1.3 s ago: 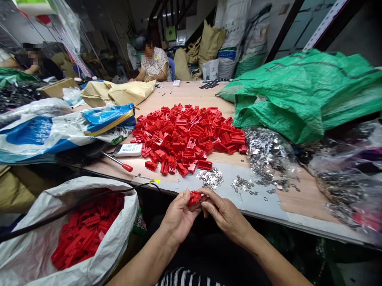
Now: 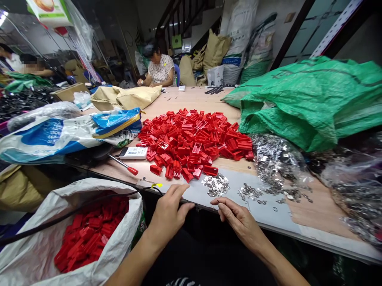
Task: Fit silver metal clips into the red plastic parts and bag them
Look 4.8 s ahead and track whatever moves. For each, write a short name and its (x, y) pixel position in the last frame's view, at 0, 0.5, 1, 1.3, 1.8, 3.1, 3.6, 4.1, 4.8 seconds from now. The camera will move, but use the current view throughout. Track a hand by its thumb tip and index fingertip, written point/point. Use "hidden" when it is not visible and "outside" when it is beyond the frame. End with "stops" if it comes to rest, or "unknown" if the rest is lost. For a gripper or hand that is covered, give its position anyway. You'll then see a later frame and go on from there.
red plastic part: (187, 175) (187, 175) (210, 208) (219, 219) (220, 221) (214, 215) (214, 222) (217, 226) (217, 228)
small yellow-handled screwdriver: hidden hidden hidden hidden (258, 203) (240, 219) (234, 219) (236, 217) (231, 219)
silver metal clip: hidden hidden hidden (242, 196) (244, 204) (227, 216) (221, 218) hidden hidden
left hand: (190, 205)/(193, 187) (188, 184)/(190, 183) (201, 209)/(206, 197) (213, 213)/(211, 209) (220, 215)/(211, 212) (222, 223)/(217, 205) (218, 224)/(220, 210) (221, 230)/(226, 218) (223, 236)/(219, 219)
right hand: (219, 203)/(210, 203) (261, 198)/(257, 198) (243, 199)/(245, 200) (247, 200)/(245, 201) (247, 205)/(247, 205) (233, 219)/(230, 219) (226, 218)/(221, 222) (223, 218)/(230, 220) (228, 228)/(220, 221)

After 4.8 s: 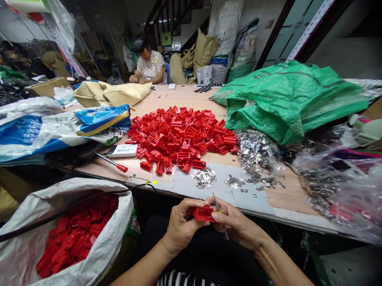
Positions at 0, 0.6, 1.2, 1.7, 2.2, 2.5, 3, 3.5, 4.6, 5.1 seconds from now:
red plastic part: (204, 214) (193, 202) (194, 202) (193, 198) (195, 196) (198, 197) (190, 191) (189, 189) (186, 190) (191, 195)
small yellow-handled screwdriver: (217, 205) hidden hidden hidden hidden hidden (205, 194) (199, 195) (204, 190) hidden
silver metal clip: hidden hidden (213, 179) (213, 184) (202, 201) hidden hidden hidden hidden hidden
left hand: (209, 221)/(205, 206) (199, 206)/(191, 195) (199, 206)/(191, 195) (194, 198)/(190, 184) (196, 196)/(194, 182) (202, 200)/(199, 185) (198, 196)/(191, 184) (195, 195)/(198, 181) (194, 194)/(192, 185) (186, 186)/(191, 189)
right hand: (213, 213)/(207, 208) (217, 182)/(215, 182) (218, 181)/(216, 181) (215, 184)/(215, 185) (204, 201)/(206, 207) (204, 207)/(206, 208) (205, 195)/(199, 192) (203, 194)/(198, 194) (204, 192)/(199, 191) (200, 199)/(192, 189)

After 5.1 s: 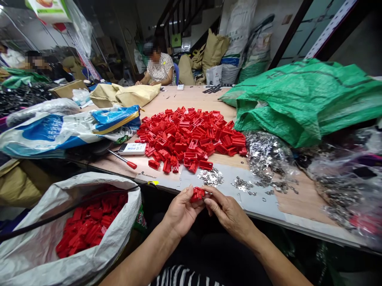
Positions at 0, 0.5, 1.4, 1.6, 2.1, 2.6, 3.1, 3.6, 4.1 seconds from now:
red plastic part: (198, 195) (198, 196) (179, 179) stops
red plastic part: hidden hidden (193, 167) (193, 167) (195, 186) (208, 201) (205, 201) (206, 206) (209, 209)
small yellow-handled screwdriver: hidden hidden hidden hidden hidden hidden hidden (234, 199) (221, 204)
silver metal clip: hidden hidden hidden hidden hidden hidden (259, 192) (220, 197) (214, 200)
left hand: (193, 186)/(197, 188) (192, 186)/(195, 190) (181, 181)/(181, 174) (180, 181)/(179, 172) (201, 192)/(195, 179) (212, 204)/(206, 194) (213, 208)/(206, 196) (202, 196)/(211, 190) (205, 199)/(216, 197)
right hand: (206, 199)/(198, 189) (205, 198)/(197, 190) (198, 160)/(194, 155) (196, 158)/(193, 158) (205, 189)/(199, 190) (259, 195)/(258, 197) (261, 195)/(261, 196) (228, 198)/(224, 197) (220, 204)/(213, 205)

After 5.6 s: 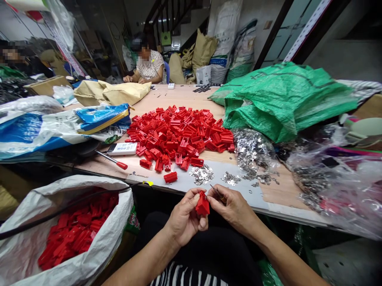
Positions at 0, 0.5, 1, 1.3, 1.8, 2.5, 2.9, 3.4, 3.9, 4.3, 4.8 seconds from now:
red plastic part: (202, 205) (202, 206) (203, 210) (201, 198) (197, 194) (195, 193) (197, 200) (201, 202) (202, 202) (202, 203) (197, 196)
silver metal clip: hidden hidden hidden hidden (211, 180) (202, 191) hidden hidden hidden hidden hidden
left hand: (198, 194)/(203, 192) (198, 195)/(204, 194) (201, 198)/(207, 197) (205, 203)/(204, 190) (200, 197)/(198, 188) (199, 197)/(196, 187) (202, 203)/(202, 193) (207, 208)/(205, 198) (209, 210)/(204, 198) (206, 207)/(202, 196) (200, 199)/(196, 187)
right hand: (208, 196)/(211, 202) (210, 197)/(212, 201) (204, 200)/(213, 203) (205, 195)/(212, 198) (213, 181)/(213, 182) (203, 189)/(207, 193) (199, 195)/(207, 199) (208, 200)/(206, 201) (212, 202)/(206, 198) (212, 201)/(206, 197) (216, 177)/(215, 178)

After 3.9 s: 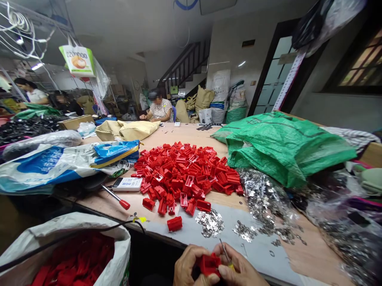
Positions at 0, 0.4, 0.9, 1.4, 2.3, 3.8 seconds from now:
red plastic part: (210, 265) (210, 265) (203, 253) (201, 246) (207, 250) (203, 242)
small yellow-handled screwdriver: (228, 259) (228, 261) (232, 242) (234, 229) (228, 252) (213, 251)
silver metal clip: hidden hidden (222, 223) (222, 228) (214, 252) hidden
left hand: (220, 278)/(212, 258) (215, 273)/(210, 255) (208, 259)/(202, 239) (205, 251)/(197, 233) (213, 260)/(210, 238) (210, 252)/(211, 233)
right hand: (222, 265)/(214, 257) (222, 264)/(215, 255) (225, 226)/(223, 227) (226, 228)/(229, 228) (213, 250)/(218, 249) (219, 255)/(213, 254)

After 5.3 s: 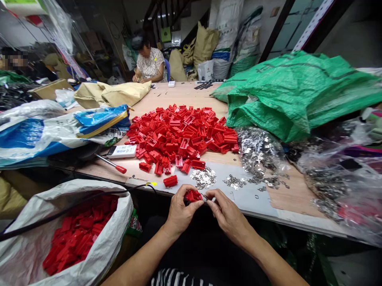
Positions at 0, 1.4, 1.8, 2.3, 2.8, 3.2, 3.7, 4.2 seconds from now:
red plastic part: (193, 196) (178, 183) (177, 184) stops
red plastic part: (186, 167) (186, 167) (184, 165) (198, 199) (204, 207) (202, 206) (201, 204) (201, 200)
small yellow-handled screwdriver: (210, 199) hidden hidden hidden hidden hidden hidden (233, 194)
silver metal clip: hidden hidden hidden hidden hidden hidden (232, 170) (214, 196)
left hand: (203, 200)/(198, 190) (182, 186)/(184, 186) (180, 187)/(182, 181) (194, 196)/(200, 187) (211, 212)/(205, 199) (207, 211)/(202, 197) (207, 209)/(200, 196) (204, 205)/(202, 192)
right hand: (209, 200)/(204, 199) (196, 180)/(189, 175) (188, 175)/(180, 171) (205, 204)/(194, 196) (242, 178)/(240, 178) (234, 174)/(234, 178) (233, 171)/(232, 172) (218, 195)/(218, 197)

